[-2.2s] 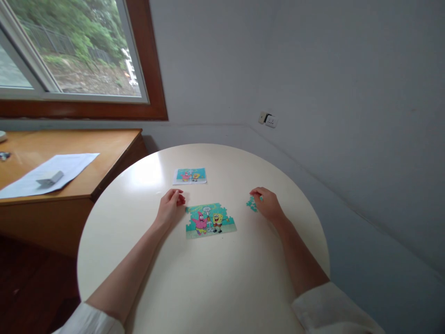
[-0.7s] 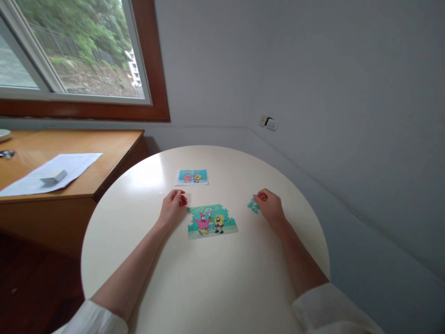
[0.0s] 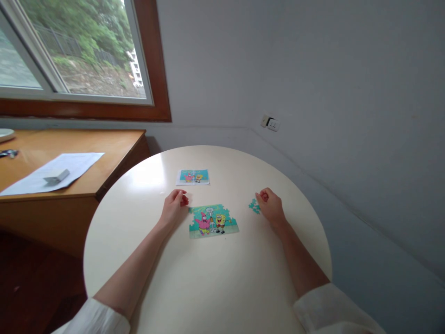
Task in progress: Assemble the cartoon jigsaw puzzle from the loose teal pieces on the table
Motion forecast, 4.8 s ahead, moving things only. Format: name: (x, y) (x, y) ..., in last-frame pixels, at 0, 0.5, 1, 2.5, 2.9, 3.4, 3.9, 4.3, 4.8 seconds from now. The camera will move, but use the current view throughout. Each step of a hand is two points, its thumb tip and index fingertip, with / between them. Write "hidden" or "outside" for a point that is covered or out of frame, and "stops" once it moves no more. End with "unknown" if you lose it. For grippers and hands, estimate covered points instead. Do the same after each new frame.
teal jigsaw piece: (254, 201) (254, 201) (253, 202) (247, 195) (248, 196) (234, 201) (225, 206) stops
right hand: (257, 194)/(261, 198) (254, 193)/(260, 201) (253, 198)/(258, 201) (248, 195)/(246, 190) (251, 195)/(245, 190) (235, 198)/(234, 197) (227, 203)/(224, 204) stops

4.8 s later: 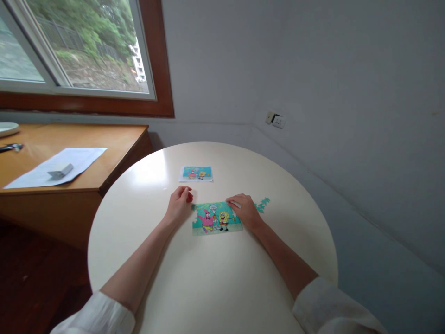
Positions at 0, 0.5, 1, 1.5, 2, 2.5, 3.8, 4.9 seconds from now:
right hand: (229, 203)/(225, 202) (229, 203)/(223, 201) (229, 202)/(228, 203) (237, 203)/(229, 205) (238, 203)/(228, 203) (237, 205)/(225, 200) (257, 196)/(259, 200) (266, 197)/(262, 195)

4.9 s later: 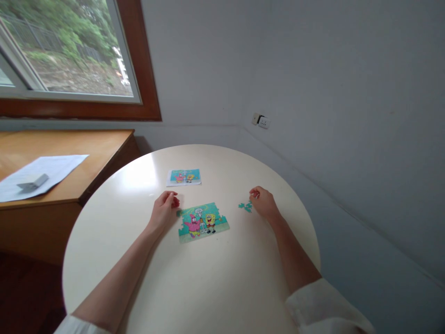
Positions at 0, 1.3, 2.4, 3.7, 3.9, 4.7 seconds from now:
right hand: (253, 197)/(250, 194) (255, 194)/(255, 193) (248, 190)/(252, 193) (263, 176)/(254, 190) (264, 176)/(256, 191) (260, 186)/(263, 183)

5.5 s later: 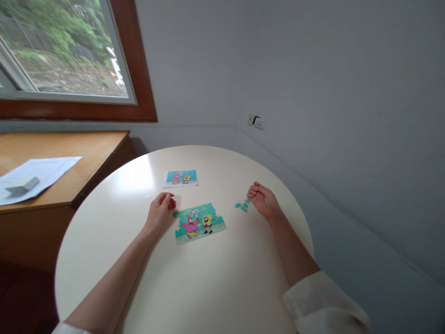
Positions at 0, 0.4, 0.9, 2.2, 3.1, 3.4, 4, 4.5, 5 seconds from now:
right hand: (253, 187)/(257, 185) (254, 183)/(256, 186) (256, 180)/(255, 186) (254, 189)/(263, 186) (252, 190)/(260, 188) (250, 190)/(258, 188) (250, 189)/(259, 189) (236, 200)/(241, 200) (235, 207)/(238, 206)

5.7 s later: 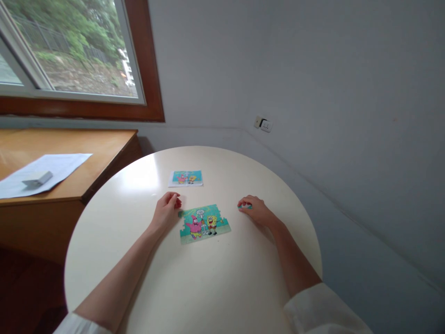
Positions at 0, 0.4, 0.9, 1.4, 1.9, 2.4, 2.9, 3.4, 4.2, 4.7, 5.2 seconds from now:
teal jigsaw piece: (241, 206) (239, 205) (237, 205) (237, 205) (234, 206) (231, 204) (224, 207) (219, 210) stops
right hand: (241, 209)/(238, 208) (239, 206)/(237, 202) (240, 207)/(236, 205) (240, 202)/(236, 201) (238, 207)/(235, 206) (234, 207)/(229, 203) (223, 206)/(222, 207) (221, 207)/(220, 208) stops

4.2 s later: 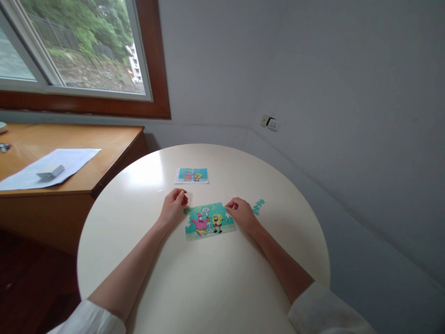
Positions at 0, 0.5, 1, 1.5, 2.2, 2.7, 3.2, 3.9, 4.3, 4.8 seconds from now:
teal jigsaw piece: (261, 201) (261, 201) (261, 201) (261, 201) (261, 201) (261, 201) (262, 201) (264, 200) (263, 200) (265, 193)
right hand: (228, 207)/(227, 210) (228, 209)/(228, 210) (227, 209)/(225, 209) (253, 198)/(250, 199) (260, 202)/(258, 201) (266, 198)/(260, 196) (263, 202)/(260, 200) (262, 202)/(261, 198) (263, 201)/(260, 198) (265, 192)/(263, 191)

